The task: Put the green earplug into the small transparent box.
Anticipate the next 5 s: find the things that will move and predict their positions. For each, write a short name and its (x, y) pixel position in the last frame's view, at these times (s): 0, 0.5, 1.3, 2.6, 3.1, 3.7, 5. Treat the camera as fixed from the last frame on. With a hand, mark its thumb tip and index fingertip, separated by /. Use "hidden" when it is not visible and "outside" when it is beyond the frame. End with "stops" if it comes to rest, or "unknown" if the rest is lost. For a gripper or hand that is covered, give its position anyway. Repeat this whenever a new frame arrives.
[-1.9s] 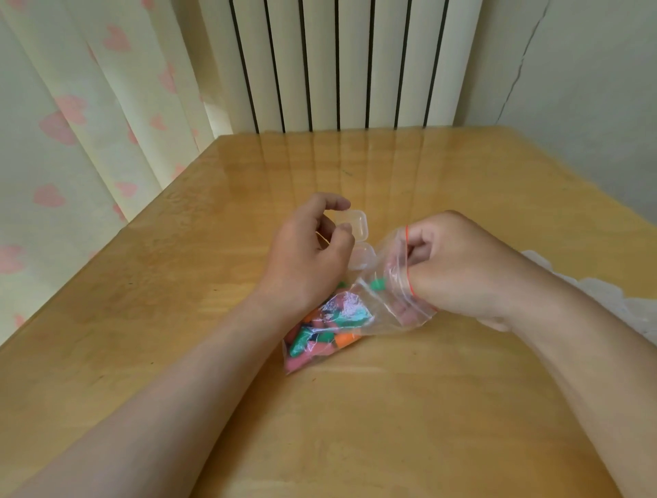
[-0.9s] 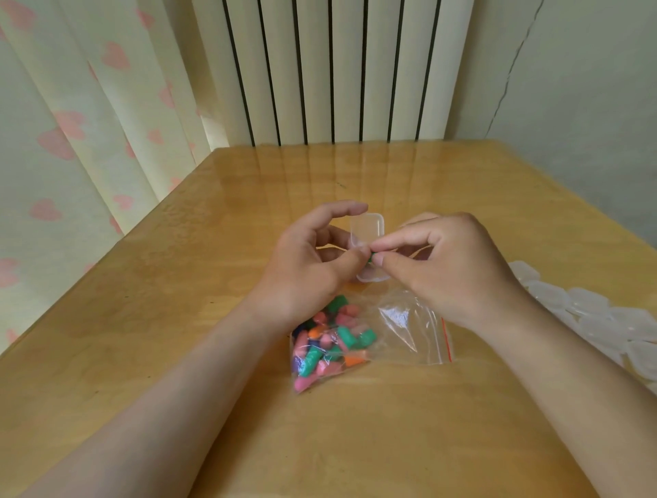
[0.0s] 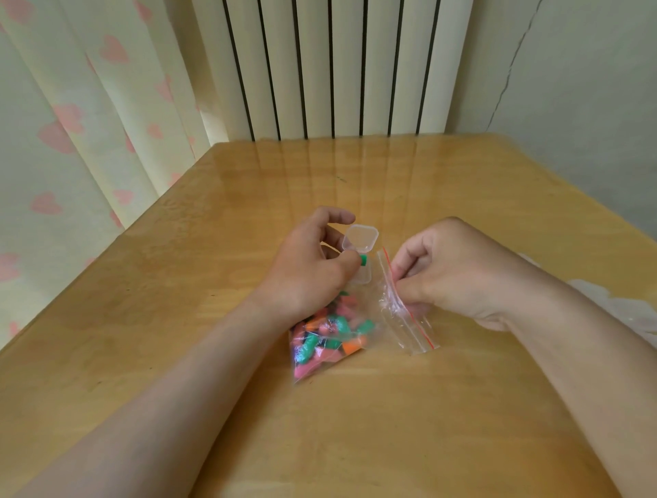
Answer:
small transparent hinged box: (360, 255) (361, 252) (361, 253) (360, 250) (365, 241) (375, 231) (390, 250)
green foam earplug: (362, 260) (363, 259) (363, 260) (362, 253) (364, 246) (375, 232) (390, 247)
green foam earplug: hidden hidden (381, 300) (360, 261) (362, 257) (374, 235) (389, 254)
left hand: (355, 250)/(357, 219) (353, 251)/(363, 235) (353, 251)/(361, 237) (357, 248)/(365, 243) (353, 245)/(358, 226) (370, 243)/(369, 227) (326, 250)/(340, 233)
right hand: (393, 298)/(394, 294) (385, 326)/(367, 329) (410, 290)/(402, 294) (370, 267)/(361, 247) (384, 249)/(371, 234) (376, 238)/(377, 230) (393, 256)/(398, 249)

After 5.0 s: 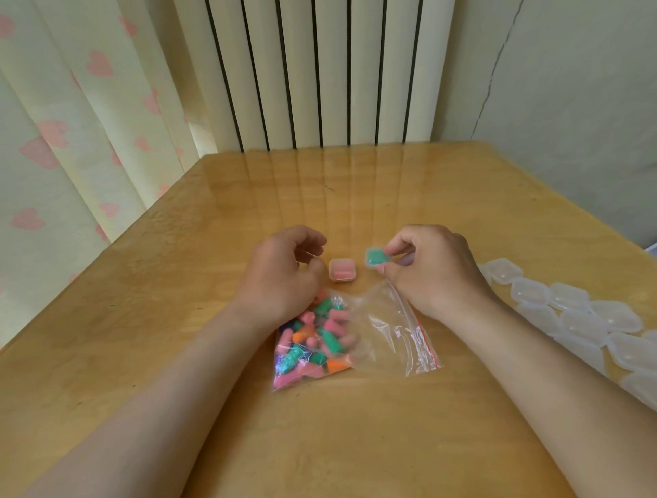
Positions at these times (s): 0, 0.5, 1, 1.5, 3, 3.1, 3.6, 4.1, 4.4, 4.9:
small transparent hinged box: (377, 258) (369, 266) (368, 268) (365, 269) stops
small transparent hinged box: (483, 273) (483, 273) (483, 273) (483, 273) (358, 236) (358, 240) (360, 248) stops
green foam earplug: (377, 255) (368, 262) stops
green foam earplug: (376, 261) (369, 268) stops
left hand: (314, 259)/(327, 242) (325, 262)/(329, 251) (325, 263)/(333, 255) (326, 262)/(332, 255) (357, 245)/(355, 227) (358, 253)/(356, 235) (364, 263)/(359, 246) (362, 257)/(362, 245) (363, 261)/(360, 244) (366, 255)/(361, 241)
right hand: (380, 263)/(385, 256) (375, 269)/(376, 258) (378, 271)/(374, 260) (374, 269)/(370, 258) (377, 231)/(364, 212) (375, 229)/(358, 216) (366, 256)/(347, 229) stops

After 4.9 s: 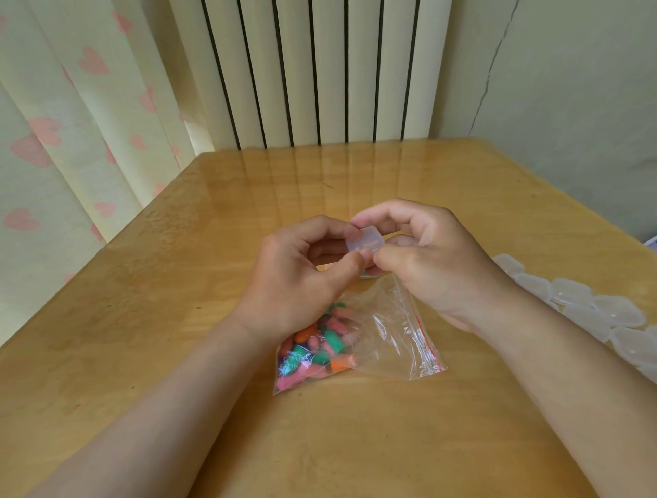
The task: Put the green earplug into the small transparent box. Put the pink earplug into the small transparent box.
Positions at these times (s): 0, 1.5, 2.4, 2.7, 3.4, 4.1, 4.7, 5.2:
clear zip bag of colorful earplugs: (357, 337) (344, 341) (348, 328) (351, 320) (357, 339) (340, 341) (323, 338) (320, 340)
small transparent hinged box: (364, 240) (343, 247) (344, 249) (347, 249) (361, 250) (343, 248) (335, 244) (335, 244)
pale pink foam earplug: hidden hidden (383, 266) (387, 235) (360, 256) (347, 255) (341, 252) (341, 252)
left hand: (367, 253)/(362, 238) (338, 246)/(340, 209) (339, 250)/(341, 211) (345, 251)/(346, 207) (353, 253)/(362, 210) (344, 251)/(343, 207) (324, 248)/(326, 207) (326, 249)/(327, 206)
right hand: (365, 257)/(349, 229) (374, 318)/(365, 327) (379, 267)/(384, 264) (385, 227)/(389, 231) (367, 259)/(361, 260) (359, 321)/(367, 328) (343, 307)/(324, 301) (337, 313)/(347, 327)

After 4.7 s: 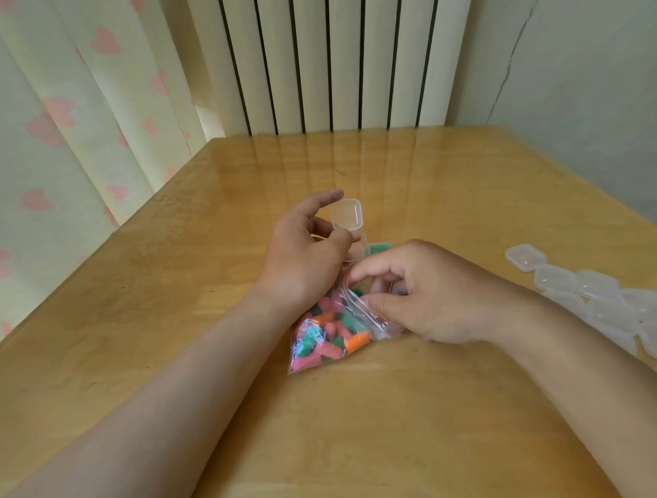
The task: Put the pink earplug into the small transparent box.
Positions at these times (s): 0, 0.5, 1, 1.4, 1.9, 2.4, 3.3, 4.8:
clear zip bag of colorful earplugs: (339, 323) (335, 325) (335, 327) (343, 321) (375, 325) stops
small transparent hinged box: (350, 230) (350, 230) (354, 232) (352, 233) (356, 233) (367, 225) (356, 216) (380, 222)
pale pink foam earplug: (356, 238) (357, 238) (360, 241) (358, 241) (361, 239) (366, 231) (360, 223) (379, 220)
pale pink foam earplug: hidden hidden hidden hidden (390, 234) (380, 235) (366, 234) (381, 225)
left hand: (339, 233)/(341, 191) (341, 234)/(343, 190) (346, 235)/(349, 193) (343, 234)/(348, 192) (358, 236)/(351, 192) (367, 231)/(356, 188) (358, 226)/(341, 189) (375, 230)/(384, 216)
right hand: (358, 294)/(339, 285) (352, 300)/(362, 314) (360, 309)/(363, 315) (368, 313)/(356, 308) (383, 235)/(376, 237) (378, 233)/(372, 232) (383, 242)/(368, 224) (382, 230)/(377, 221)

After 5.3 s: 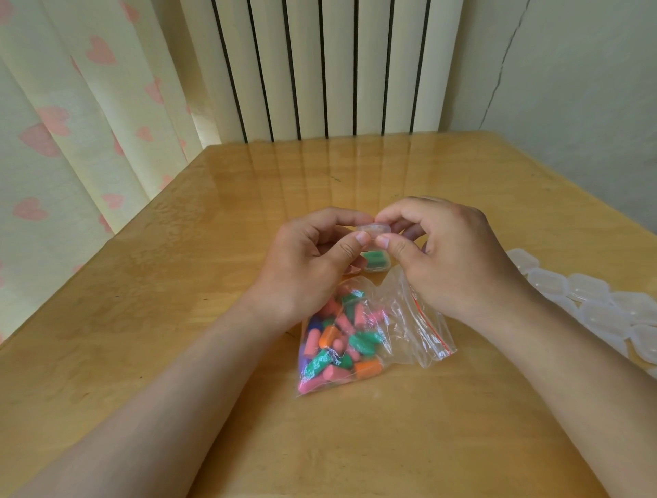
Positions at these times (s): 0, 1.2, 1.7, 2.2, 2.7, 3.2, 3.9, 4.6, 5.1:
small transparent hinged box: (373, 230) (405, 256) (398, 258) stops
small transparent hinged box: (521, 261) (521, 261) (521, 261) (481, 244) (441, 227) (380, 225) (380, 222) (382, 223) (376, 233)
pale pink foam earplug: (372, 228) (404, 253) (397, 256) (397, 256) (397, 256) hidden hidden hidden hidden
pale pink foam earplug: (374, 233) (405, 259) (397, 262) (398, 262) (398, 262) hidden hidden hidden hidden
left hand: (367, 237)/(375, 225) (334, 250)/(352, 238) (334, 250)/(350, 241) (333, 244)/(350, 237) (352, 242)/(363, 236) (385, 244)/(371, 196) (377, 238)/(370, 208) (376, 237)/(371, 206) (351, 210)/(357, 219)
right hand: (377, 237)/(373, 233) (413, 257)/(401, 241) (403, 261)/(394, 244) (480, 264)/(470, 242) (425, 228)/(416, 213) (381, 219)/(382, 213) (381, 241)/(373, 202) (377, 247)/(372, 206) (382, 262)/(361, 230)

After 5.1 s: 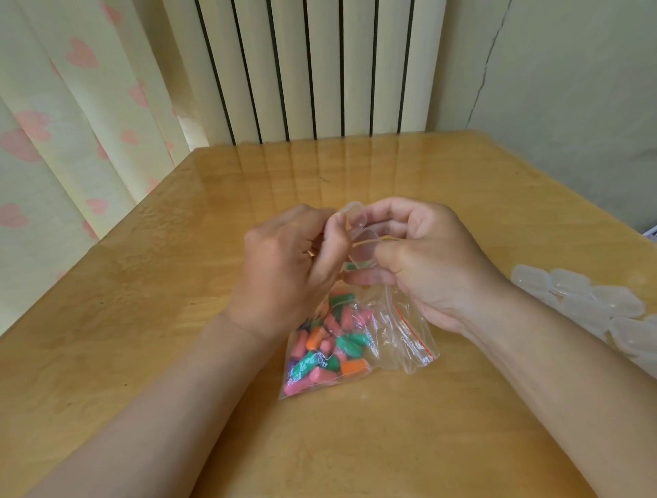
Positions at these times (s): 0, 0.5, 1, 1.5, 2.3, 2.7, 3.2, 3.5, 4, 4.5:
clear zip bag of colorful earplugs: (356, 336) (356, 336) (352, 335) (344, 338) (358, 327) (358, 327) (358, 327) (358, 327) (343, 332) (330, 339)
small transparent hinged box: (358, 233) (345, 233) (353, 246) (348, 246) (355, 240) (360, 238) (362, 235) (349, 239) (331, 236) (331, 237)
bright pink foam earplug: (363, 316) (363, 316) (363, 316) (369, 287) (380, 237) (354, 241) (363, 249) (354, 249) (337, 245) (336, 246)
left hand: (336, 211)/(343, 220) (332, 217)/(331, 201) (339, 239)/(342, 209) (335, 239)/(340, 206) (339, 234)/(347, 194) (345, 236)/(352, 214) (359, 243)/(362, 224) (351, 250)/(348, 228) (326, 242)/(328, 230) (325, 233)/(330, 230)
right hand: (369, 261)/(347, 230) (361, 254)/(352, 219) (382, 301)/(379, 312) (363, 308)/(357, 318) (390, 227)/(357, 231) (360, 249)/(350, 240) (367, 249)/(346, 225) (385, 254)/(374, 249) (370, 301)/(374, 319) (333, 336)/(339, 345)

